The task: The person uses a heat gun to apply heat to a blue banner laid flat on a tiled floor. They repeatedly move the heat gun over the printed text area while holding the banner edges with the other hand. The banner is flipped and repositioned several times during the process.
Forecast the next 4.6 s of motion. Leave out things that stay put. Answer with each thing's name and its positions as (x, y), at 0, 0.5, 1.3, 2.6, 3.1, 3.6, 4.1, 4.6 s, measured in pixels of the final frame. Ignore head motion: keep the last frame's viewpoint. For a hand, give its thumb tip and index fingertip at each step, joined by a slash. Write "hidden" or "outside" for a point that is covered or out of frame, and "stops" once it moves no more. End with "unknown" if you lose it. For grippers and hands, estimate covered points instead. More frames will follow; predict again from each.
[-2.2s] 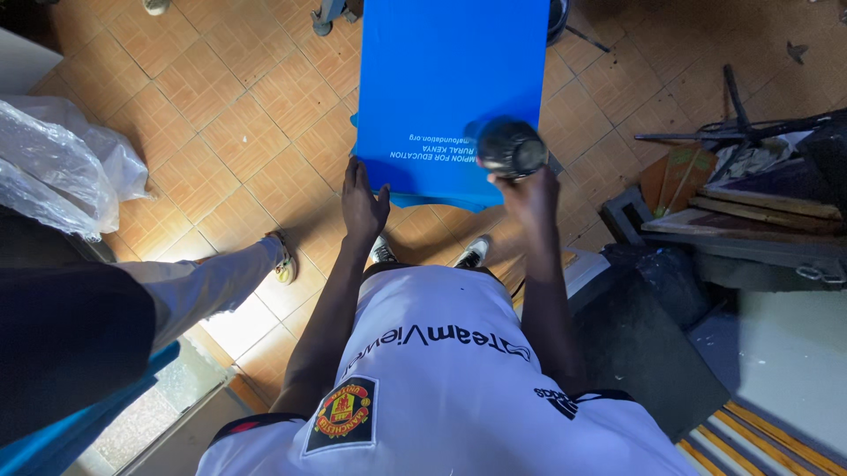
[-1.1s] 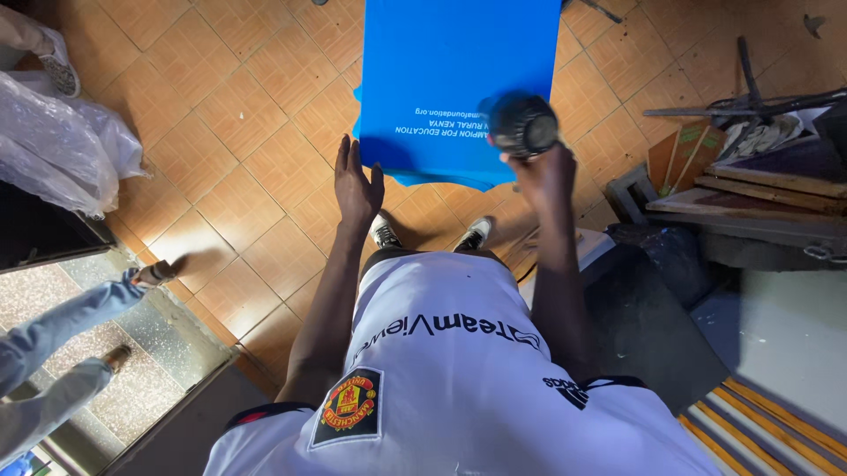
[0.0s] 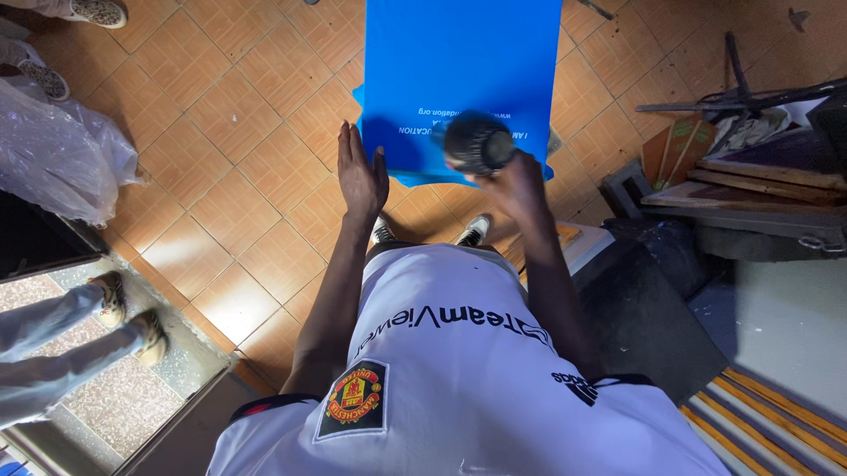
black heat gun (hair dryer): (476, 144) (587, 142) (525, 146) (503, 144) (539, 154) (531, 134) (538, 138) (576, 147)
left hand: (382, 146)/(354, 125) (499, 193)/(491, 141) (396, 153)/(357, 132) (417, 165)/(401, 146) (453, 176)/(448, 166) (421, 154)/(394, 131) (463, 183)/(457, 153) (515, 187)/(513, 131)
right hand: (474, 177)/(484, 169) (558, 173)/(581, 149) (514, 177)/(526, 169) (497, 176)/(504, 167) (519, 185)/(535, 182) (521, 162)/(535, 165) (520, 168)/(539, 166) (553, 173)/(576, 175)

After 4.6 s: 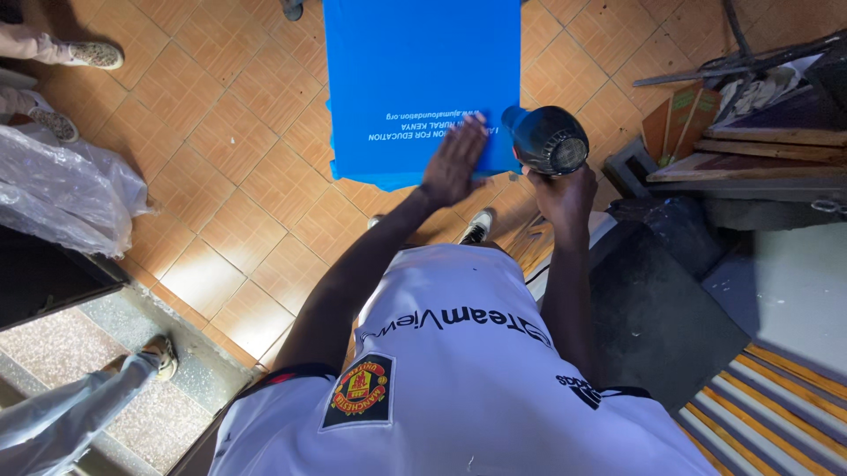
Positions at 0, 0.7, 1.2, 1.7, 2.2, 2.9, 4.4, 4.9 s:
black heat gun (hair dryer): (547, 139) (480, 141) (513, 145) (461, 166) (486, 168) (524, 162) (429, 141) (414, 130)
blue printed fabric banner: (423, 79) (425, 79) (377, 55) (224, 21) outside outside hidden hidden
blue printed fabric banner: hidden hidden hidden outside outside outside (380, 95) (393, 89)
left hand: (495, 185)/(486, 129) (401, 180)/(403, 180) (420, 175)/(421, 174) (406, 146)/(431, 154) (423, 143)/(441, 148) (453, 151)/(462, 160) (360, 170)/(338, 151) (351, 168)/(342, 152)
right hand: (526, 168)/(551, 166) (470, 164)/(486, 167) (494, 181)/(510, 173) (451, 197)/(460, 175) (460, 208)/(473, 177) (497, 196)/(507, 190) (427, 174)/(444, 169) (420, 164)/(432, 163)

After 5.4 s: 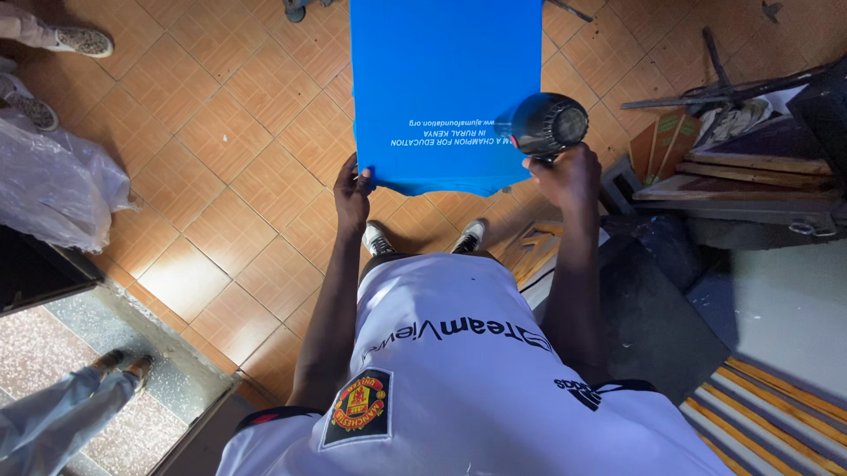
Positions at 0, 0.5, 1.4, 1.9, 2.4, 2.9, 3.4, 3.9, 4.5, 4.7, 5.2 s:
black heat gun (hair dryer): (547, 124) (487, 116) (539, 133) (511, 143) (400, 140) (508, 125) (494, 130) (455, 117) (542, 116) (535, 115) (437, 127)
left hand: (368, 168)/(359, 151) (368, 170)/(355, 151) (362, 169)/(355, 152) (356, 169)/(351, 151) (346, 165)/(353, 156) (394, 163)/(387, 164) (397, 169)/(388, 169) (379, 161)/(376, 169) (385, 160)/(379, 160) (385, 162)/(378, 163) (400, 186)/(394, 171)
right hand: (531, 163)/(540, 172) (484, 154)/(492, 160) (530, 168)/(547, 168) (510, 178)/(520, 175) (416, 169)/(423, 164) (504, 162)/(511, 166) (493, 168)/(502, 169) (463, 149)/(471, 149) (527, 156)/(536, 161) (523, 152)/(531, 155) (448, 157)/(454, 156)

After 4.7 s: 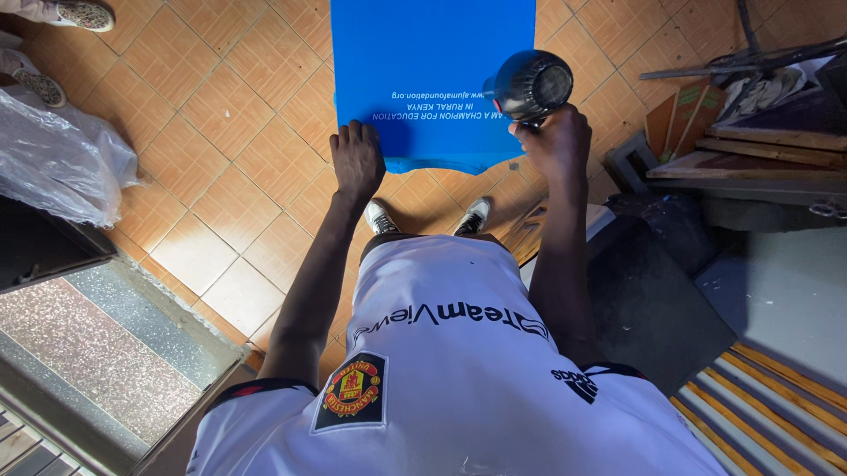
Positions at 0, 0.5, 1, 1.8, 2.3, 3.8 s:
black heat gun (hair dryer): (531, 85) (424, 99) (469, 91) (505, 108) (516, 117) (508, 120)
left hand: (377, 136)/(370, 138) (391, 162)/(384, 146) (393, 163)/(384, 163) (384, 155)/(388, 153) (381, 162)/(383, 160) (399, 170)/(392, 150)
right hand: (518, 125)/(527, 128) (436, 131)/(443, 130) (469, 126)/(478, 128) (495, 146)/(509, 146) (509, 150)/(518, 159) (495, 160)/(502, 143)

